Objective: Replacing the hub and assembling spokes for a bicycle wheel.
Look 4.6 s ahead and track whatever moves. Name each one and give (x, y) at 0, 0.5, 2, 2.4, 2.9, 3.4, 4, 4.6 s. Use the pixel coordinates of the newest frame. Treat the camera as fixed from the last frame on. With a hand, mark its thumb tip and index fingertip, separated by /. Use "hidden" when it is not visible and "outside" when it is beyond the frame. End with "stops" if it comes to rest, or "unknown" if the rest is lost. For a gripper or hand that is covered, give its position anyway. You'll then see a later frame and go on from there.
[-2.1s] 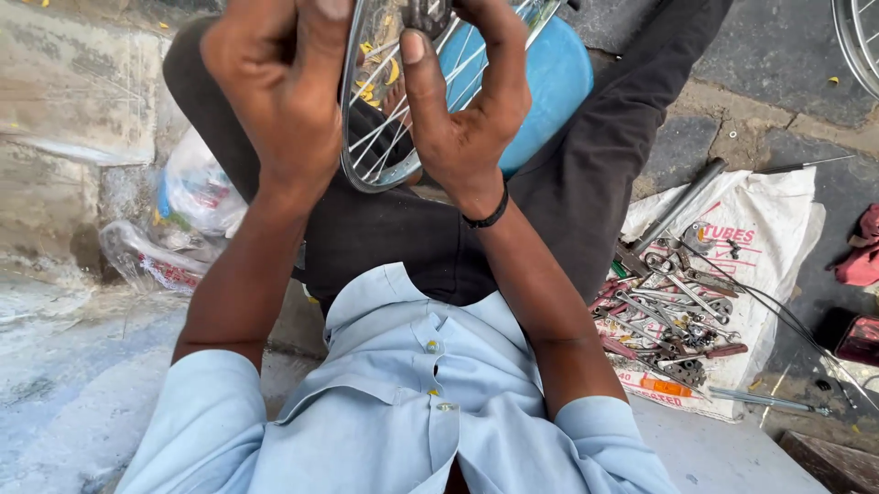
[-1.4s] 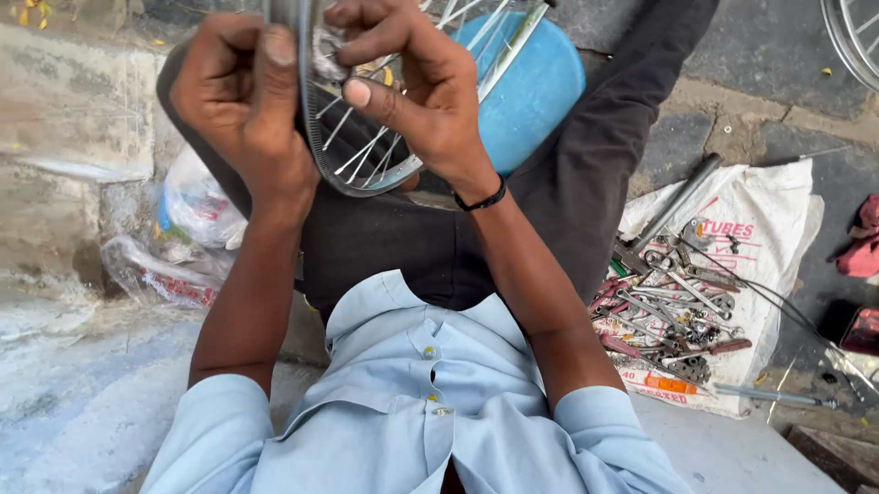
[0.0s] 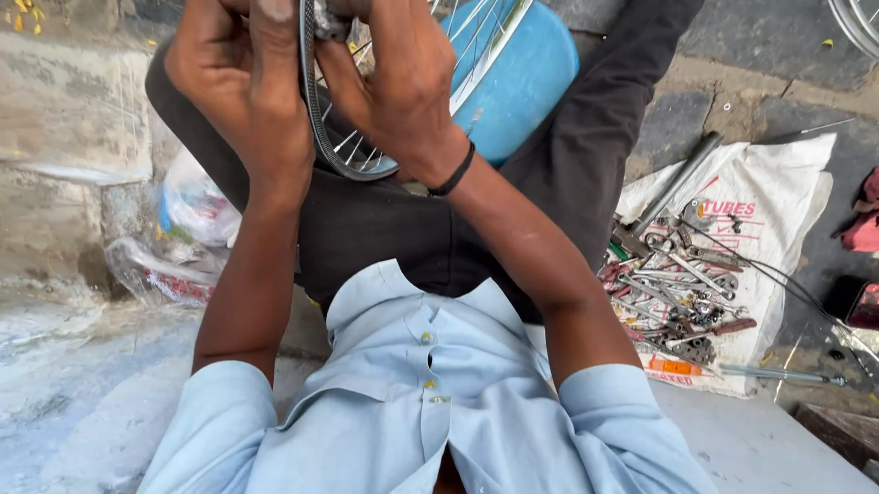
round metal spoke wrench: (330, 19) (343, 16) (415, 50) (356, 54) (336, 51) (336, 41) (343, 54) (353, 27)
left hand: (274, 11)/(288, 9) (274, 2)/(287, 19) (286, 30)/(294, 72) (307, 26)/(309, 35) (292, 44)/(307, 53) (288, 29)/(302, 42) (287, 26)/(294, 32) (296, 27)/(312, 42)
right hand: (326, 54)/(344, 20) (327, 41)/(347, 2) (405, 78)/(425, 35) (355, 72)/(357, 18) (354, 63)/(347, 22) (350, 67)/(351, 49) (330, 63)/(335, 5) (358, 74)/(367, 22)

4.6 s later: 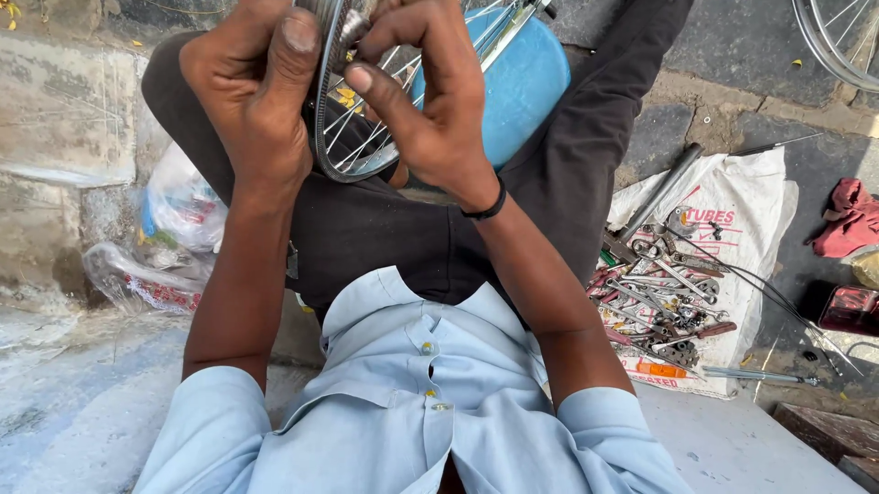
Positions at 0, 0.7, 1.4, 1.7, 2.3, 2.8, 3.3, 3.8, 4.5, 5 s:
round metal spoke wrench: (353, 27) (369, 30) (335, 53) (331, 26) (335, 29) (346, 2) (361, 43) (356, 13) (352, 53) (357, 40)
left hand: (296, 26)/(310, 41) outside/(271, 15) (294, 23)/(291, 21) (285, 4)/outside outside/(288, 4) outside/(304, 8) (308, 4)/(316, 36) outside (294, 33)/(312, 79) (303, 29)/(307, 12)
right hand: (357, 75)/(367, 23) (364, 67)/(389, 27) (325, 62)/outside (328, 45)/(340, 21) (345, 71)/(349, 10) (335, 19)/outside (346, 33)/(367, 12) (343, 25)/outside (373, 81)/(371, 31) (365, 54)/(384, 30)

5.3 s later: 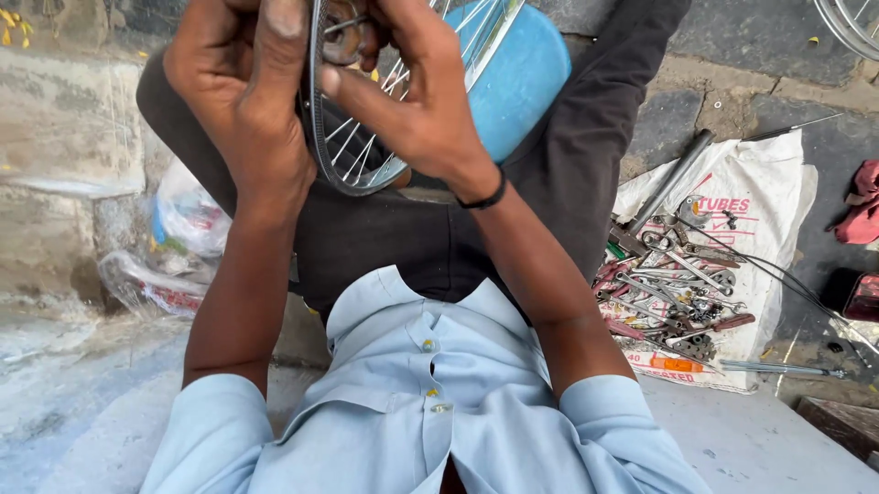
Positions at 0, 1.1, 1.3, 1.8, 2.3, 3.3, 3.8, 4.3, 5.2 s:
spoked bicycle wheel: (405, 75) (407, 72) (402, 71) (405, 77) (413, 76) (412, 74) (414, 82) (412, 73) (426, 75)
round metal spoke wrench: (343, 38) (351, 23) (354, 18) (355, 21) (371, 27) (349, 46) (351, 63) (323, 54) (345, 64)
left hand: (286, 9)/(295, 14) (293, 8)/(316, 18) (299, 3)/(315, 26) (307, 10)/(304, 8) (307, 13)/outside (269, 23)/(289, 62) (294, 61)/(287, 85) (273, 35)/(287, 57) (287, 41)/(304, 56)
right hand: (364, 32)/(377, 12) (338, 50)/(355, 23) (358, 33)/outside (369, 46)/(379, 16) (360, 44)/(384, 5) (332, 70)/(350, 37) (364, 104)/(342, 21) (334, 93)/outside (337, 79)/(351, 8)

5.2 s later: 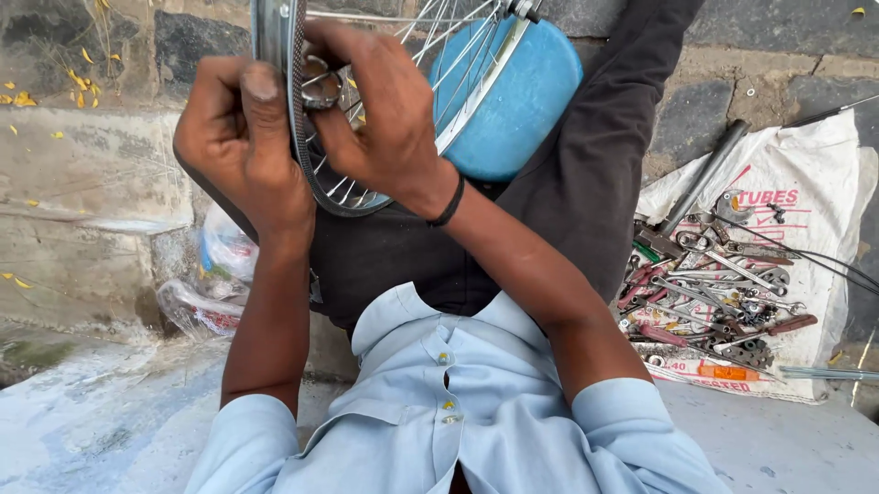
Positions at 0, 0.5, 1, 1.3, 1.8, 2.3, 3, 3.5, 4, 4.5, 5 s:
spoked bicycle wheel: (398, 88) (389, 97) (393, 97) (390, 104) (385, 99) (380, 94) (380, 88) (375, 87) (387, 83) (388, 110) (392, 93)
round metal spoke wrench: (320, 86) (319, 69) (326, 71) (328, 67) (393, 68) (337, 94) (328, 80) (324, 55) (331, 44) (331, 82) (346, 98)
left hand: (258, 72)/(282, 83) (253, 58)/(271, 69) (269, 57)/(288, 61) (272, 56)/(293, 71) (268, 76)/(284, 112) (281, 82)/(284, 98) (264, 71)/(276, 86) (272, 59)/(303, 59) (278, 28)/(305, 53) (282, 56)/(307, 70) (292, 72)/(317, 76)
right hand: (315, 101)/(318, 34) (311, 90)/(329, 57) (313, 89)/(327, 57) (317, 88)/(331, 57) (383, 92)/(404, 47) (327, 117)/(329, 57) (329, 106)/(327, 32) (327, 101)/(336, 73) (323, 98)/(339, 60) (315, 92)/(333, 61) (322, 92)/(331, 55)

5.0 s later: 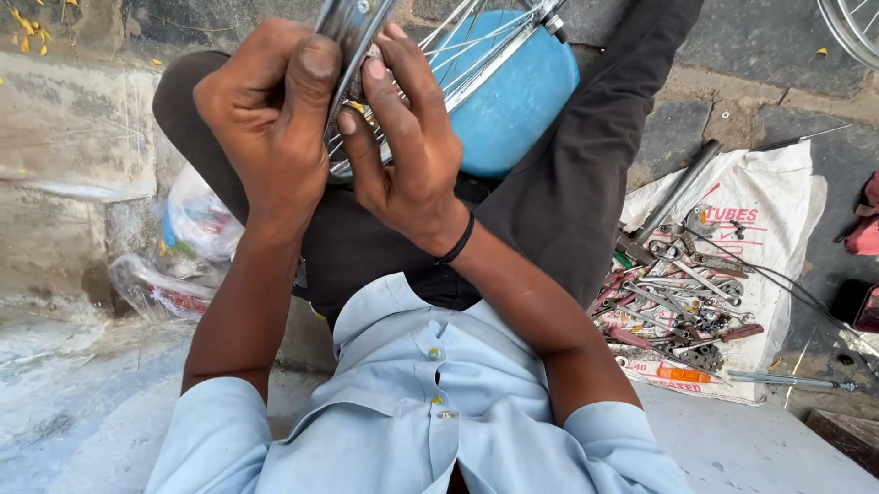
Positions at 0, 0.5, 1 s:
spoked bicycle wheel: (419, 75) (385, 69) (392, 71)
round metal spoke wrench: (368, 75) outside (312, 36)
left hand: (318, 40)/(337, 48) (261, 16)/(269, 56) (248, 40)/(256, 36)
right hand: (340, 66)/(361, 27) (342, 34)/outside (301, 74)/outside

